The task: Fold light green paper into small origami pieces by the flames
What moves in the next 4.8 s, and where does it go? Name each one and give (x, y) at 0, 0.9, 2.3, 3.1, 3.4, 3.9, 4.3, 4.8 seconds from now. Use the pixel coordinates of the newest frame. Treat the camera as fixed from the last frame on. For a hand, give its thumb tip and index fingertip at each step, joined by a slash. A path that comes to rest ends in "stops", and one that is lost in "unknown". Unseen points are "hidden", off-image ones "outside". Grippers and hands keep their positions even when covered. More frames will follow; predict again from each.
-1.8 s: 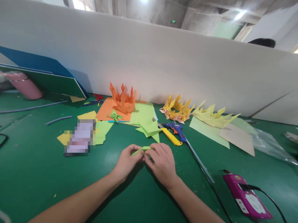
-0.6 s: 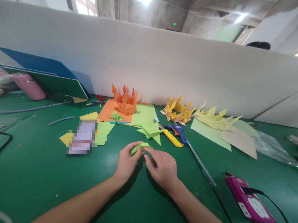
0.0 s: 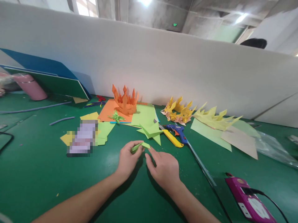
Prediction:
small light green folded origami piece: (141, 146) (142, 147) (143, 151) (144, 153) (144, 154) stops
left hand: (144, 147)/(143, 144) (146, 146)/(144, 144) (146, 149)/(143, 149) (148, 151)/(144, 151) (149, 153)/(145, 151) (150, 153)/(147, 153) stops
right hand: (149, 154)/(148, 149) (145, 157)/(143, 151) (146, 153)/(143, 152) (148, 152)/(148, 153) (149, 152)/(151, 155) (150, 149)/(153, 155) (148, 150)/(151, 155) (147, 151)/(149, 156)

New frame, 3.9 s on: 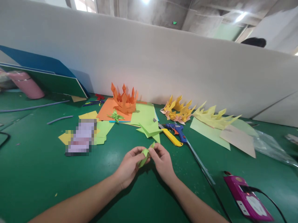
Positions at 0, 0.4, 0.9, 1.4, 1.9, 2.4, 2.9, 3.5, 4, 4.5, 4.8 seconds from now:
small light green folded origami piece: (146, 154) (145, 153) (145, 155) (143, 154) (144, 158) (144, 160) (145, 157) (142, 147) (140, 148) (141, 150) (142, 151)
left hand: (150, 152)/(146, 152) (150, 150)/(147, 154) (150, 150)/(145, 153) (146, 157)/(146, 157) (146, 160)/(146, 161) (150, 153)/(147, 160) (149, 152)/(147, 158) (145, 151)/(140, 142) (145, 151)/(141, 147) (146, 152)/(139, 144) (146, 153)/(138, 144)
right hand: (150, 148)/(152, 154) (148, 149)/(150, 154) (147, 150)/(149, 155) (149, 155)/(146, 154) (150, 158)/(148, 158) (152, 158)/(150, 160) (149, 157)/(147, 153) (145, 154)/(147, 149) (144, 154)/(143, 152) (149, 149)/(147, 152) (144, 152)/(147, 153)

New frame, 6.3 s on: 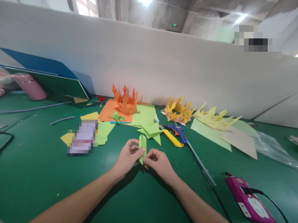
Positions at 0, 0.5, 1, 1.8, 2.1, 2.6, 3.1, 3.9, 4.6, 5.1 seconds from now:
small light green folded origami piece: (142, 149) (147, 153) (146, 152) (142, 151) (143, 152) (144, 152) (143, 149) (140, 149) stops
left hand: (146, 149)/(139, 144) (148, 156)/(143, 152) (148, 149)/(145, 151) (145, 146)/(140, 150) (147, 150)/(141, 153) (149, 154)/(144, 154) (145, 146)/(139, 149) (147, 149)/(145, 149) (146, 149)/(143, 148) (145, 147)/(142, 146)
right hand: (141, 159)/(147, 160) (148, 151)/(149, 145) (147, 152)/(150, 148) (143, 148)/(143, 148) (145, 151)/(145, 149) (146, 152)/(147, 151) (145, 151)/(147, 151) (146, 151)/(144, 154) (143, 152)/(143, 154) (147, 150)/(144, 148)

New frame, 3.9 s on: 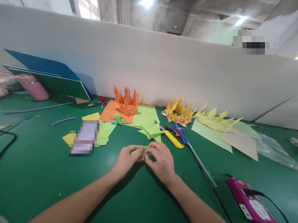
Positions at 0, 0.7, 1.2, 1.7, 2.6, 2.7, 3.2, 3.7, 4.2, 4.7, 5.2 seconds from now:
left hand: (148, 150)/(146, 149) (147, 149)/(144, 149) (146, 148)/(143, 146) (146, 148)/(143, 146) (145, 145)/(142, 145) (145, 146)/(142, 144) (145, 148)/(142, 147) (146, 149)/(142, 147) (146, 149)/(144, 147) (147, 150)/(144, 148) (149, 151)/(146, 148)
right hand: (147, 152)/(145, 154) (145, 152)/(144, 154) (148, 150)/(146, 148) (145, 151)/(146, 149) (151, 152)/(147, 146) (154, 152)/(150, 143) (146, 152)/(142, 150) (145, 152)/(142, 150) (146, 151)/(147, 152) (147, 151)/(147, 150) (149, 149)/(152, 152)

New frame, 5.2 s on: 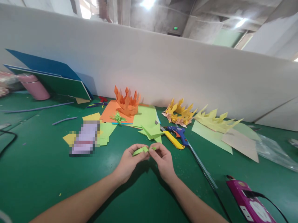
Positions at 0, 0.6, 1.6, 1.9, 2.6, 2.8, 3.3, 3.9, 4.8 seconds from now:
left hand: (150, 152)/(147, 149) (149, 151)/(144, 148) (147, 152)/(144, 153) (149, 152)/(145, 152) (148, 150)/(144, 147) (148, 149)/(143, 148) (147, 151)/(138, 143) (149, 150)/(140, 144) (149, 151)/(139, 149)
right hand: (150, 149)/(152, 152) (147, 149)/(148, 152) (147, 154)/(145, 150) (149, 154)/(147, 153) (151, 153)/(149, 155) (150, 154)/(148, 156) (147, 151)/(149, 154) (147, 153)/(150, 157) (149, 151)/(148, 149)

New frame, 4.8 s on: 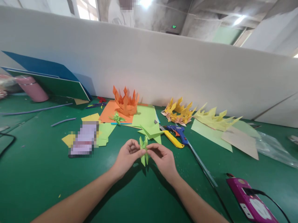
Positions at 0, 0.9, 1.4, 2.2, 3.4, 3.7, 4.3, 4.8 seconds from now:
small light green folded origami piece: (144, 151) (144, 150) (143, 150) (143, 150) (144, 155) stops
left hand: (147, 151)/(138, 149) (148, 154)/(142, 148) (143, 156)/(143, 151) (144, 151)/(142, 149) (142, 154)/(143, 157) (141, 153)/(142, 157) (145, 163)/(143, 157) (139, 156)/(142, 157)
right hand: (148, 151)/(147, 149) (148, 150)/(147, 152) (147, 151)/(147, 149) (148, 152)/(146, 152) (147, 153)/(146, 155) (146, 153)/(145, 156) stops

